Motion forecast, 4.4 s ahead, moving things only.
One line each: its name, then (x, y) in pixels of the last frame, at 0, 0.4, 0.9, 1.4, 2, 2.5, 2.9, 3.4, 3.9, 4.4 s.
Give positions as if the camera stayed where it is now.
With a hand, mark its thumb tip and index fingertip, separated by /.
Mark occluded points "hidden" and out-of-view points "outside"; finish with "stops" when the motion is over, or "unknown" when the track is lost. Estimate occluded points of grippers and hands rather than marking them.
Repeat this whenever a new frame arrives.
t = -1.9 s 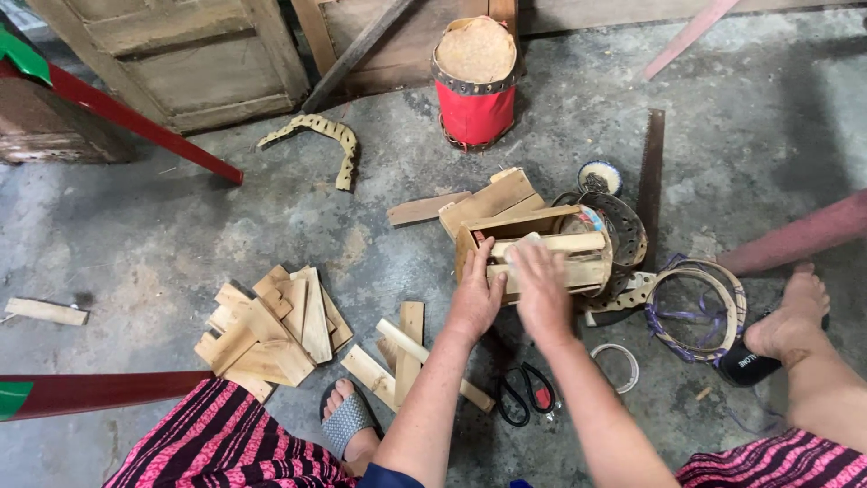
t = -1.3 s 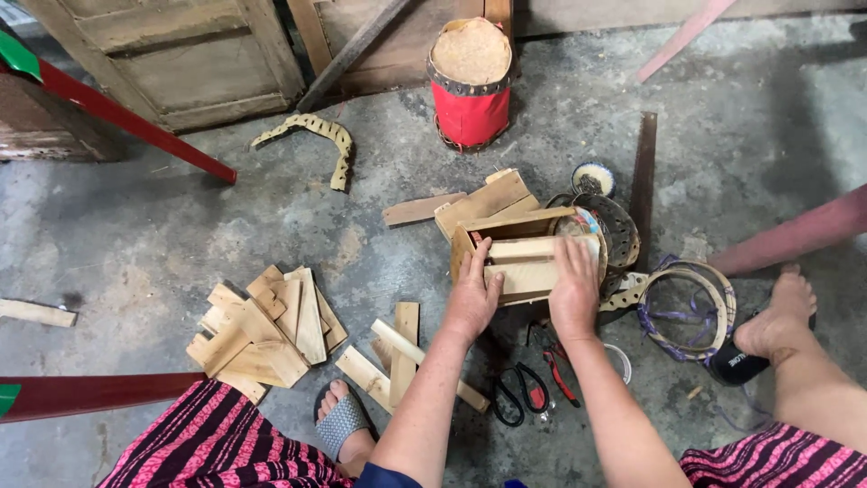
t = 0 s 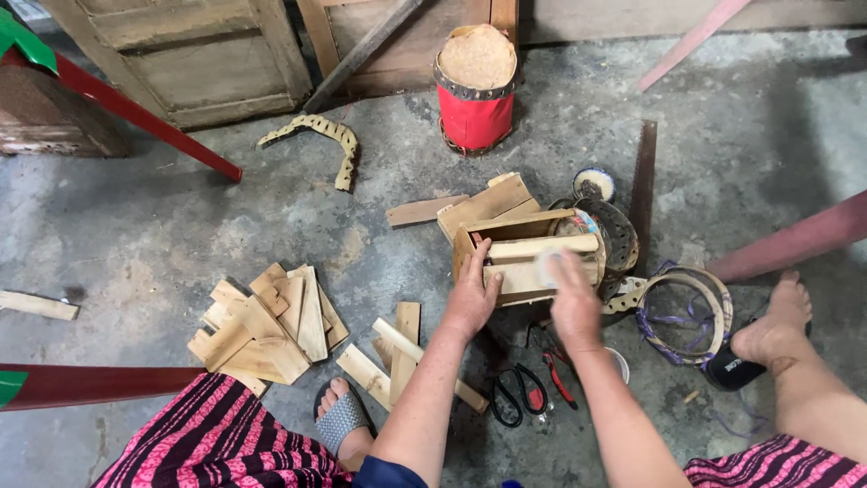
slatted wooden drum body: (526, 259) (527, 259) (535, 276) (535, 275) (531, 278) (532, 277) (536, 277) (533, 282) (532, 270) (508, 238)
reddish sandpaper piece: (551, 266) (578, 253) (625, 243) (617, 242) (553, 248) (541, 251) (592, 224) (619, 235) (619, 223) (592, 228)
round wooden end disc with blue label: (585, 241) (584, 237) (582, 257) (578, 256) (589, 255) (600, 255) (585, 258) (586, 265) (587, 253) (567, 237)
left hand: (500, 274)/(492, 238) (501, 278)/(492, 241) (513, 316)/(510, 279) (513, 315)/(493, 255) (515, 319)/(498, 262) (517, 319)/(499, 261) (518, 320)/(499, 259) (513, 296)/(463, 254) (501, 268)/(453, 257) (489, 258)/(438, 228)
right hand: (563, 286)/(543, 260) (581, 277)/(570, 251) (616, 249)/(613, 256) (605, 253)/(603, 264) (568, 263)/(556, 243) (555, 266)/(535, 250) (608, 245)/(598, 238) (596, 236)/(596, 243) (608, 230)/(605, 236) (594, 236)/(592, 239)

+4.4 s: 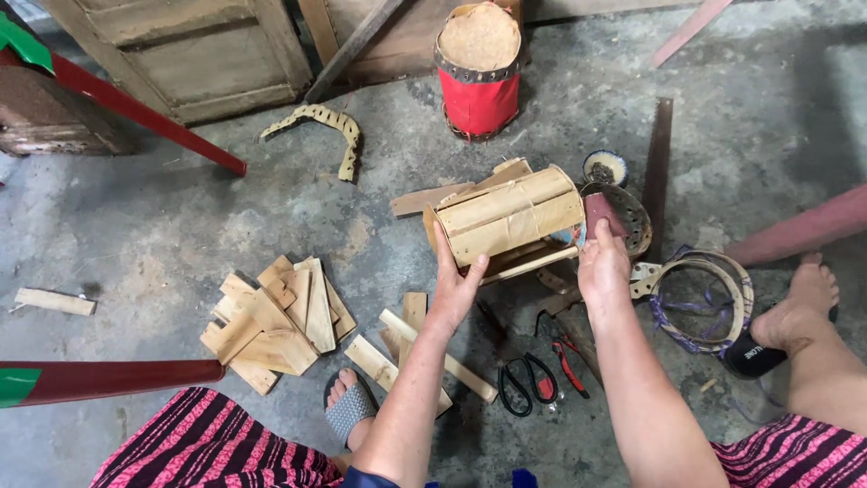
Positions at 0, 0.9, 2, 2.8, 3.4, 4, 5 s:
slatted wooden drum body: (512, 228) (507, 231) (387, 222) (447, 230) (470, 279) stops
reddish sandpaper piece: (601, 214) (593, 217) (531, 259) (487, 311) (589, 252) (505, 252) (464, 265)
round wooden end disc with blue label: (574, 225) (567, 228) (410, 163) (493, 187) (532, 256) hidden (547, 261)
stack of wide wooden boards: (504, 175) (504, 175) (504, 175) (482, 282) (471, 226) stops
left hand: (490, 251)/(438, 219) (503, 295)/(472, 231) (380, 275)/(373, 271) (414, 287)/(411, 280) (433, 327)/(390, 278) (442, 329)/(400, 281) (444, 328)/(405, 280)
right hand: (604, 223)/(602, 226) (594, 223)/(595, 234) (536, 252)/(546, 265) (472, 314)/(471, 333) (573, 264)/(575, 278) (521, 273)/(503, 244) (477, 291)/(453, 270)

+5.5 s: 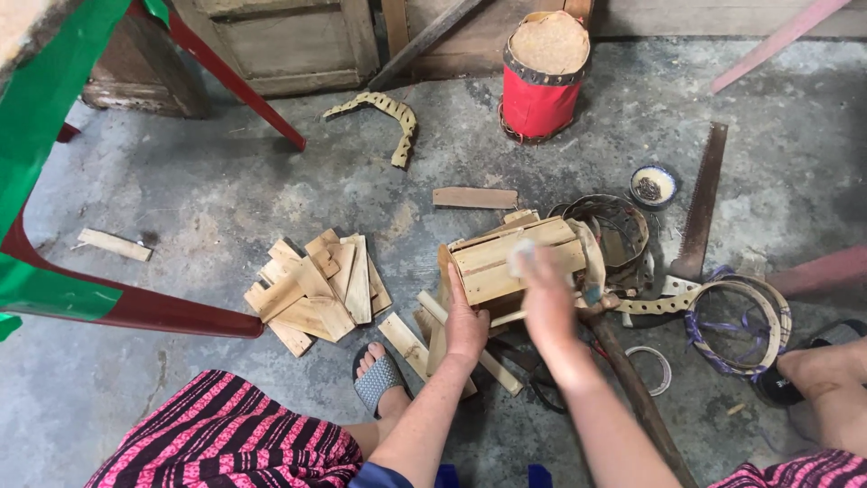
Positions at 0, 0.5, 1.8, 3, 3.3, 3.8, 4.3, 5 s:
reddish sandpaper piece: (524, 258) (503, 267) (595, 238) (620, 238) (620, 238) (620, 238) (620, 238) hidden
round wooden end disc with blue label: (591, 260) (587, 259) (583, 273) (598, 282) (595, 282) (594, 283) (589, 281) (586, 279)
left hand: (481, 314)/(449, 263) (480, 314)/(448, 262) (478, 300)/(442, 247) (483, 298)/(447, 242) (484, 296)/(448, 242) (484, 303)/(447, 250) (474, 309)/(440, 258) (470, 309)/(437, 257)
right hand: (517, 287)/(507, 263) (516, 288)/(495, 270) (590, 256)/(589, 243) (603, 274)/(592, 240) (603, 277)/(592, 244) (598, 272)/(591, 243) (588, 264)/(576, 237) (587, 265)/(579, 241)

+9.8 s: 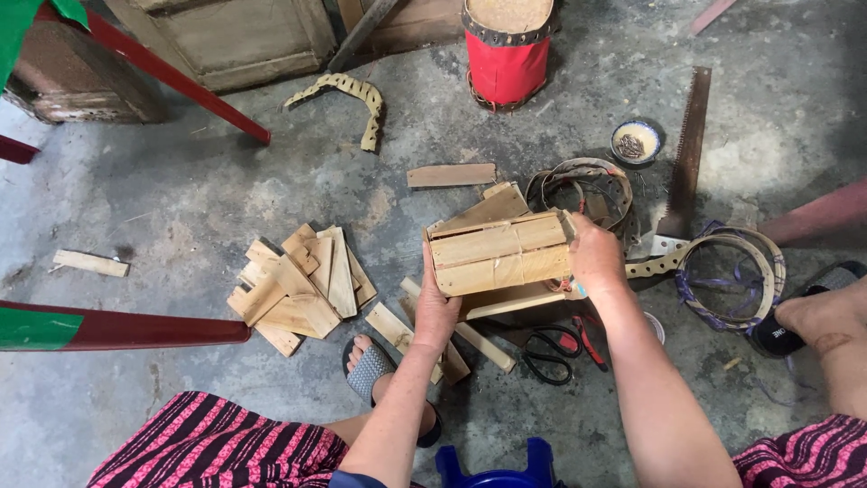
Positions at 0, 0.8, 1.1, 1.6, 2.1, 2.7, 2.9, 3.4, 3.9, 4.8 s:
reddish sandpaper piece: hidden hidden hidden (603, 228) (535, 236) (510, 247) (499, 252) (505, 237) (483, 260) (585, 211)
left hand: (459, 290)/(421, 242) (464, 287)/(425, 237) (462, 285)/(424, 239) (460, 282)/(422, 238) (463, 284)/(425, 241) (463, 287)/(425, 242) (465, 287)/(428, 243) (463, 287)/(426, 240) (463, 288)/(426, 243) (464, 276)/(436, 252)
right hand: (574, 246)/(568, 221) (577, 237)/(560, 214) (575, 230)/(562, 214) (610, 217)/(611, 209) (539, 257)/(532, 217) (505, 278)/(487, 256) (500, 279)/(480, 260) (512, 256)/(494, 239) (478, 276)/(462, 265) (573, 228)/(571, 225)

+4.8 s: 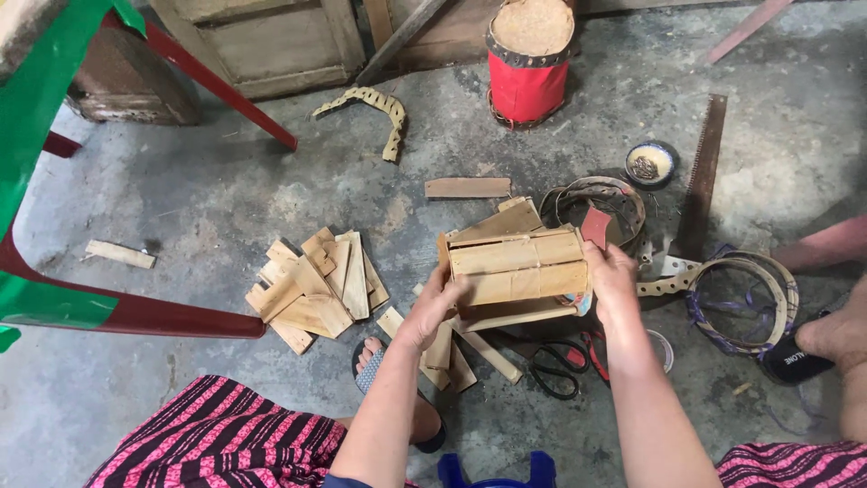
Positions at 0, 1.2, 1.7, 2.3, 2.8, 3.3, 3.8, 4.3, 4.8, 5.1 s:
slatted wooden drum body: (518, 275) (510, 255) (507, 254) (509, 253) (504, 248) (505, 249) (492, 240) stops
reddish sandpaper piece: (596, 226) (599, 240) (489, 276) (510, 272) hidden hidden hidden hidden hidden hidden
round wooden end disc with blue label: (584, 278) (571, 229) (572, 227) (580, 212) (580, 212) (580, 210) (586, 216) (570, 212) stops
left hand: (474, 281)/(448, 258) (480, 291)/(468, 245) (480, 288)/(470, 244) (487, 296)/(479, 249) (479, 282)/(466, 240) (480, 294)/(463, 238) (457, 274)/(444, 222) (451, 269)/(436, 216) (457, 274)/(444, 223) (458, 276)/(446, 225)
right hand: (583, 242)/(581, 239) (590, 258)/(583, 263) (513, 276)/(498, 260) (522, 276)/(507, 260) (630, 299)/(623, 288) (604, 216)/(620, 201) (588, 222)/(576, 190) (566, 246)/(547, 215) stops

